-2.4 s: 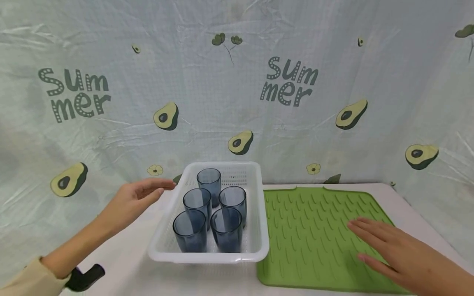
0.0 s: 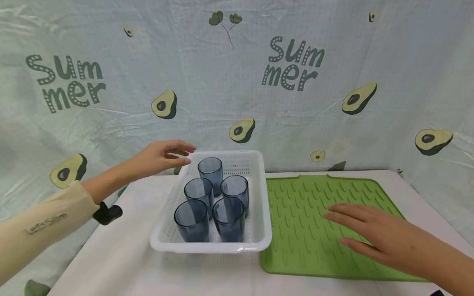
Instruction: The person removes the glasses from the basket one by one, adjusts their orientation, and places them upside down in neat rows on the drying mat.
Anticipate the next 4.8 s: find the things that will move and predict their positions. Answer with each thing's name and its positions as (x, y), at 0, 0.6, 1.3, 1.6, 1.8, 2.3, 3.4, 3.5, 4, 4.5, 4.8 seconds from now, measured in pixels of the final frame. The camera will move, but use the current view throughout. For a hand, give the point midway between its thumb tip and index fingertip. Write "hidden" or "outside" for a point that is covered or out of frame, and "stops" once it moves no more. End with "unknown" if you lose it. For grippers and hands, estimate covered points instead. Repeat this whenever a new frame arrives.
left hand: (190, 157) (194, 153) (205, 159) (205, 158) (209, 158) (203, 157) (213, 165) stops
right hand: (327, 230) (314, 224) (292, 215) (287, 214) (283, 213) (281, 210) (268, 196) (265, 193) (258, 188) (261, 182) (261, 181)

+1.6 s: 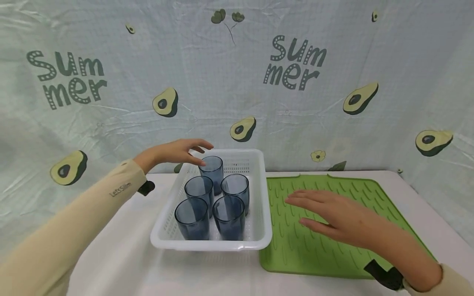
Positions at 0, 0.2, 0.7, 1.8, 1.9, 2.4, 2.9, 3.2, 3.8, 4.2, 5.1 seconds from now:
blue translucent drinking glass: (212, 173) (212, 173) (212, 173) (212, 173) (212, 173) (213, 173) (215, 170) (216, 170) (216, 170) (216, 170) (217, 163)
left hand: (206, 156) (210, 157) (204, 156) (214, 163) stops
right hand: (288, 213) (284, 212) (282, 210) (269, 195) (266, 192) (259, 187) (262, 181) stops

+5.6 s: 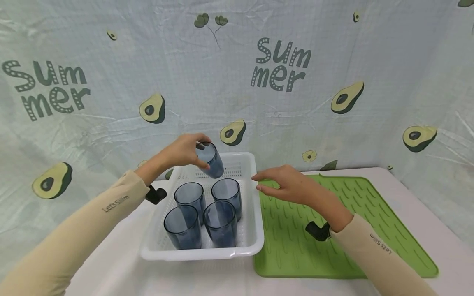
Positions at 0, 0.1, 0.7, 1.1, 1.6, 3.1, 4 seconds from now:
blue translucent drinking glass: (210, 160) (211, 157) (210, 154) (212, 154) (220, 156) (237, 164) (233, 169)
left hand: (208, 155) (207, 151) (205, 147) (204, 150) (207, 151) (214, 166) (222, 175)
right hand: (252, 185) (252, 185) (253, 186) (253, 185) (250, 168) (254, 163) (245, 157)

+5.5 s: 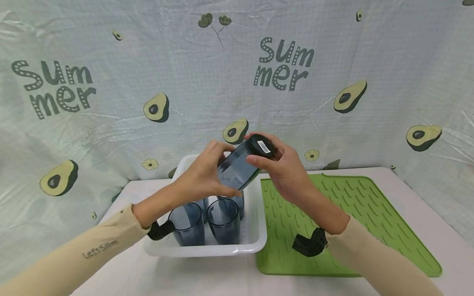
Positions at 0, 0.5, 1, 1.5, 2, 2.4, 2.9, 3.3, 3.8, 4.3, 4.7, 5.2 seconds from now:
blue translucent drinking glass: (244, 163) (258, 161) (286, 161) (298, 163) (299, 166) (299, 169) (297, 168) (299, 169) (302, 167) (301, 167) (296, 165) (295, 166)
blue translucent drinking glass: (196, 204) (196, 204) (196, 204) (196, 204) (196, 204) (196, 204) (195, 198) (196, 197) (196, 194) (196, 193) (199, 191) (201, 191)
left hand: (236, 173) (239, 173) (210, 177) (196, 183) (193, 187) (195, 188) (197, 190) (198, 189) (198, 187) (195, 185) (196, 180) (199, 182)
right hand: (247, 146) (261, 141) (286, 143) (297, 147) (297, 151) (298, 153) (296, 153) (298, 154) (301, 152) (300, 152) (295, 151) (293, 151)

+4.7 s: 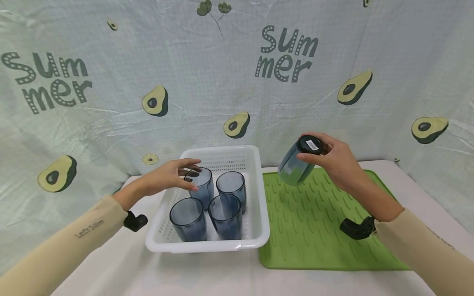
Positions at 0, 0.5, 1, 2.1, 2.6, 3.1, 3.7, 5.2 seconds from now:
blue translucent drinking glass: (299, 160) (298, 161) (295, 161) (289, 164) (285, 163) (278, 165) (277, 166) (274, 170)
right hand: (298, 146) (296, 146) (293, 146) (284, 151) (278, 151) (271, 152) (270, 154) (265, 158)

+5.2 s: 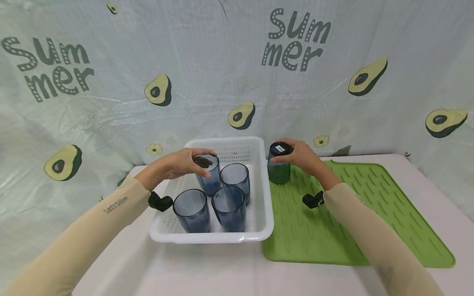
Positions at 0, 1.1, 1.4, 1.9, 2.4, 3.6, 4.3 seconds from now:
blue translucent drinking glass: (209, 175) (208, 176) (211, 174) (206, 167) (198, 164) (193, 158) (190, 156)
left hand: (210, 165) (212, 167) (214, 168) (210, 161) (201, 159) (194, 155) (188, 152)

